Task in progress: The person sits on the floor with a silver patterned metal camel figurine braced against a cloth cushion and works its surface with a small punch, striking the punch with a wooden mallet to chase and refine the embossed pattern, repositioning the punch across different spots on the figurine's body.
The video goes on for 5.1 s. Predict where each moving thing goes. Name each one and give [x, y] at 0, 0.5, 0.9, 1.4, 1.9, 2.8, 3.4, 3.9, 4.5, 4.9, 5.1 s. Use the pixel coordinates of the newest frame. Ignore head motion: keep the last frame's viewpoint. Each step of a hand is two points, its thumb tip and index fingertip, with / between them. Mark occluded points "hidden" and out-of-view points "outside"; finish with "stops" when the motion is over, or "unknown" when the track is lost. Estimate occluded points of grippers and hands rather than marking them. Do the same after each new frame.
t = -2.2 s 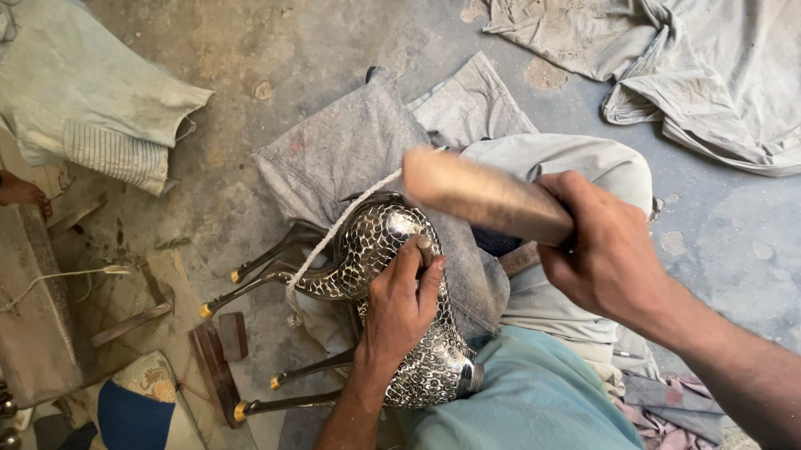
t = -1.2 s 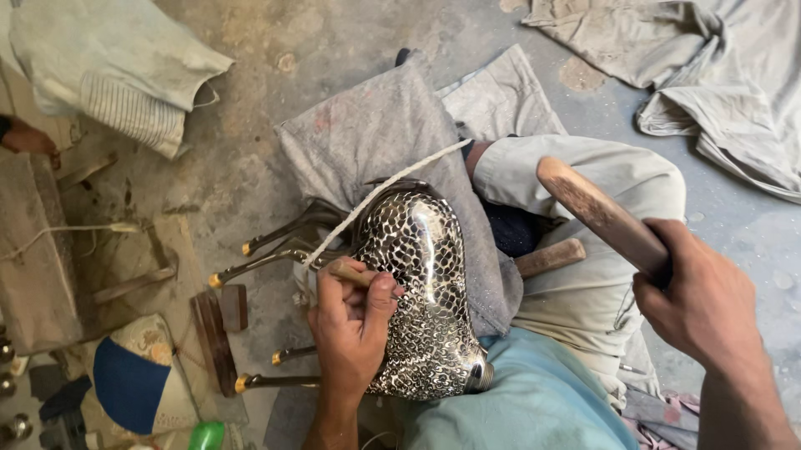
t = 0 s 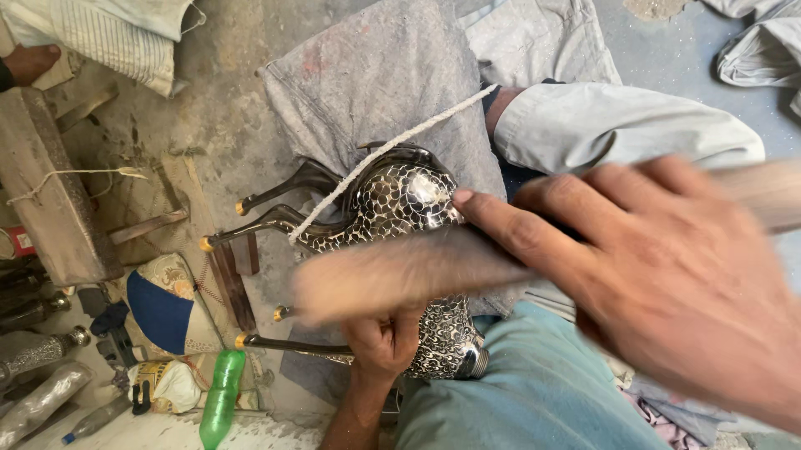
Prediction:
flat wooden mallet stick: [551, 244] [489, 283] [515, 295] [540, 280] [569, 282] [563, 298] [592, 207] [567, 247] [610, 186] [586, 211] [584, 212]
small metal punch: hidden hidden hidden hidden hidden hidden [416, 259] [408, 263] [399, 267] hidden hidden
left hand: [414, 297]/[403, 290] [410, 309]/[400, 292] [409, 310]/[396, 288] [410, 313]/[398, 292] [409, 311]/[400, 292] [404, 305]/[396, 280] [439, 278]/[429, 249] [419, 290]/[402, 258] [428, 273]/[410, 260] [427, 277]/[417, 248] [429, 274]/[419, 256]
right hand: [571, 267]/[490, 188] [546, 281]/[457, 196] [576, 307]/[481, 221] [557, 295]/[486, 217] [573, 300]/[524, 221] [584, 305]/[539, 228] [612, 230]/[571, 169] [599, 270]/[530, 194] [602, 191]/[560, 148] [607, 234]/[569, 178] [605, 237]/[575, 177]

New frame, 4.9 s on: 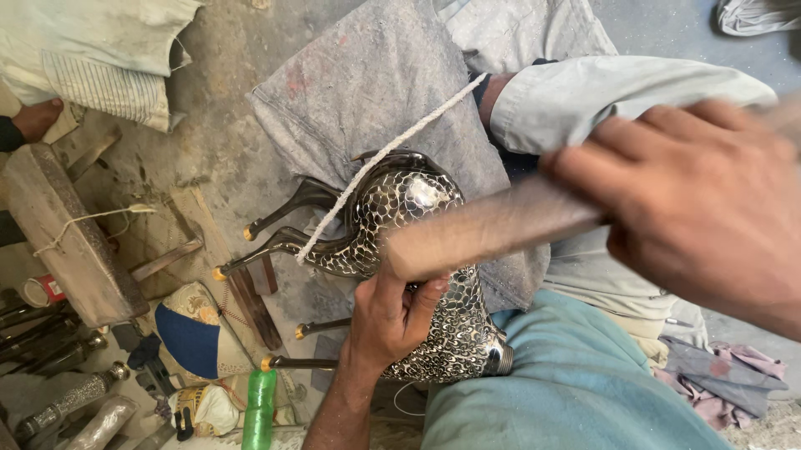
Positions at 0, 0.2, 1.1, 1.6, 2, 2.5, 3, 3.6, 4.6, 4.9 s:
flat wooden mallet stick: [595, 194] [593, 194] [608, 193] [604, 188] [611, 195] [618, 189] [635, 159] [631, 187] [617, 175] [624, 206]
small metal punch: hidden hidden hidden [442, 266] [447, 257] [455, 244] [462, 244] [453, 250] [443, 248] [444, 255]
left hand: [441, 280]/[427, 253] [442, 277]/[430, 260] [455, 284]/[447, 254] [464, 281]/[450, 261] [465, 283]/[454, 256] [469, 271]/[460, 239] [474, 274]/[464, 243] [470, 267]/[458, 236] [460, 264]/[451, 237] [460, 269]/[457, 241]
right hand: [620, 214]/[573, 162] [618, 217]/[578, 160] [639, 216]/[588, 161] [639, 210]/[596, 141] [628, 218]/[609, 157] [632, 211]/[603, 156] [614, 202]/[608, 140] [621, 193]/[592, 151] [632, 215]/[616, 146] [647, 225]/[608, 171]

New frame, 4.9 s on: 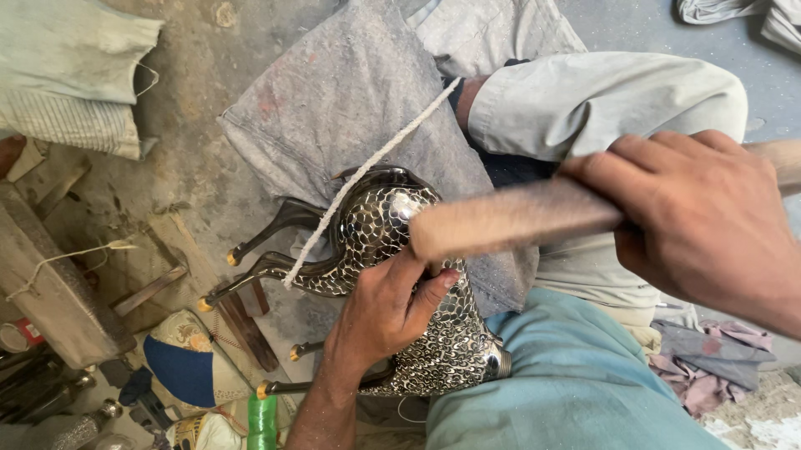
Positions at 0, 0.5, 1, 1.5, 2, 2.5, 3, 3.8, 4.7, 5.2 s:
flat wooden mallet stick: [607, 202] [587, 187] [643, 167] [621, 202] [740, 137] [744, 135] [695, 168] [719, 168] [593, 209] [580, 253]
small metal punch: [434, 266] [436, 256] [453, 253] [462, 246] [474, 234] [363, 283] [362, 349] [325, 344] [423, 330] hidden
left hand: [452, 279]/[447, 251] [453, 276]/[443, 247] [465, 278]/[461, 244] [476, 279]/[468, 237] [487, 266]/[478, 221] [391, 291]/[381, 273] [373, 327]/[350, 341] [340, 334]/[311, 334] [445, 312]/[422, 311] [437, 314]/[423, 309]
right hand: [631, 220]/[588, 169] [622, 221]/[599, 160] [610, 217]/[614, 156] [652, 231]/[633, 177] [671, 193]/[673, 163] [687, 216]/[717, 165] [652, 188]/[670, 170] [671, 195]/[686, 186] [560, 213]/[512, 187] [590, 273]/[529, 218]

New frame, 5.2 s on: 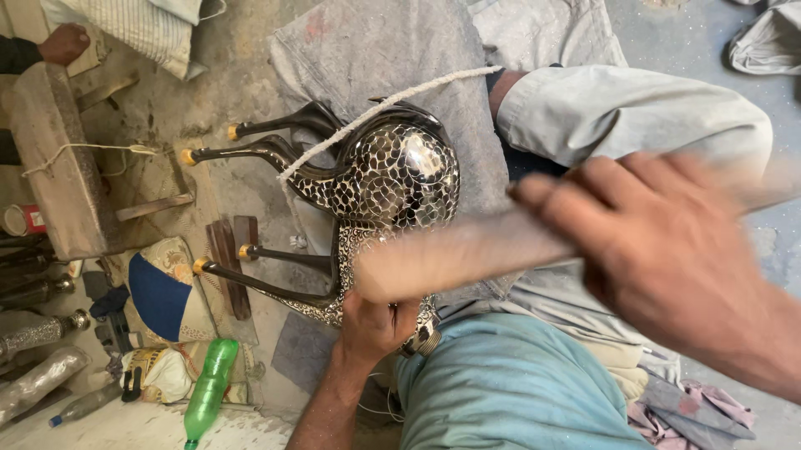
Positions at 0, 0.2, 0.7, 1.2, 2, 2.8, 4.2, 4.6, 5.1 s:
flat wooden mallet stick: [569, 229] [582, 233] [555, 232] [554, 233] [593, 240] [598, 179] [553, 192] [536, 201] [572, 180]
left hand: [416, 284]/[404, 270] [421, 289]/[406, 273] [422, 279]/[410, 264] [425, 278]/[411, 259] [423, 277]/[411, 256] [432, 267]/[413, 260] [428, 267]/[413, 250] stops
right hand: [575, 257]/[530, 179] [591, 258]/[548, 183] [592, 250]/[547, 185] [577, 253]/[550, 178] [594, 250]/[558, 197] [590, 190]/[552, 148] [596, 233]/[548, 162] [579, 227]/[547, 166] [578, 236]/[553, 168]

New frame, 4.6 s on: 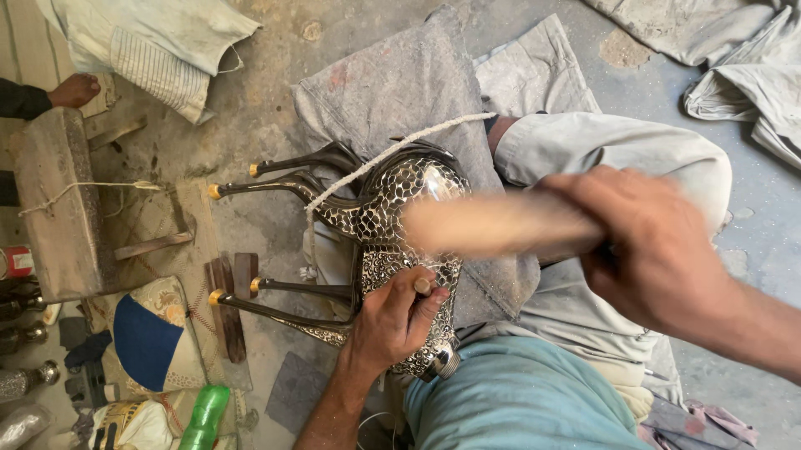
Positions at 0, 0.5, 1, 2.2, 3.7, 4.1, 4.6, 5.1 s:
flat wooden mallet stick: [544, 221] [574, 202] [597, 247] [570, 250] [553, 242] [538, 235] [546, 235] [521, 259]
small metal punch: [422, 288] [424, 288] hidden [341, 282] hidden hidden hidden hidden
left hand: [441, 293]/[427, 277] [440, 296]/[425, 278] [444, 298]/[435, 269] [363, 284]/[347, 267] [390, 298]/[391, 280] [385, 294]/[384, 283] [388, 291]/[384, 295] [394, 295]/[393, 294]
right hand: [584, 245]/[553, 190] [583, 253]/[558, 192] [596, 270]/[566, 219] [581, 286]/[594, 241] [516, 237]/[504, 207] [514, 239]/[504, 217] [518, 241]/[508, 212] [550, 247]/[540, 221]

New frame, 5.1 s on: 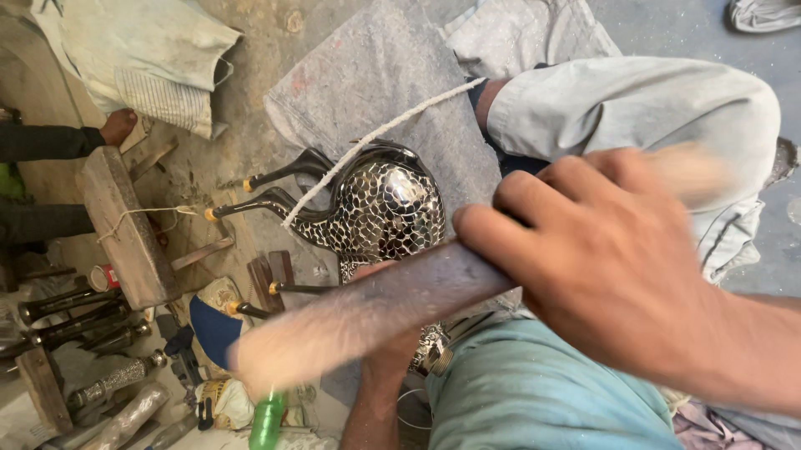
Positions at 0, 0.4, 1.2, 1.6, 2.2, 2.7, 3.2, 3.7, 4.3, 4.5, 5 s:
flat wooden mallet stick: [488, 265] [525, 191] [499, 250] [494, 257] [544, 254] [565, 227] [535, 206] [537, 194] [507, 216] [530, 224] [520, 192]
small metal punch: hidden [376, 288] hidden hidden hidden [391, 265] [413, 263] [416, 259] stops
left hand: [405, 286]/[404, 286] [405, 277]/[376, 271] [415, 304]/[417, 299] [409, 296]/[412, 287] [414, 298]/[412, 293] [415, 271]/[402, 264] [436, 271]/[422, 252] [432, 266]/[422, 248] [432, 269]/[425, 239] [435, 269]/[432, 252] [431, 268]/[426, 242]
right hand: [522, 247]/[503, 224] [554, 188]/[535, 167] [501, 233]/[486, 206] [512, 241]/[500, 216] [519, 246]/[508, 221] [582, 238]/[573, 206] [569, 228]/[554, 178] [562, 250]/[551, 198] [567, 249]/[548, 192] [568, 237]/[540, 188] [559, 242]/[538, 182]

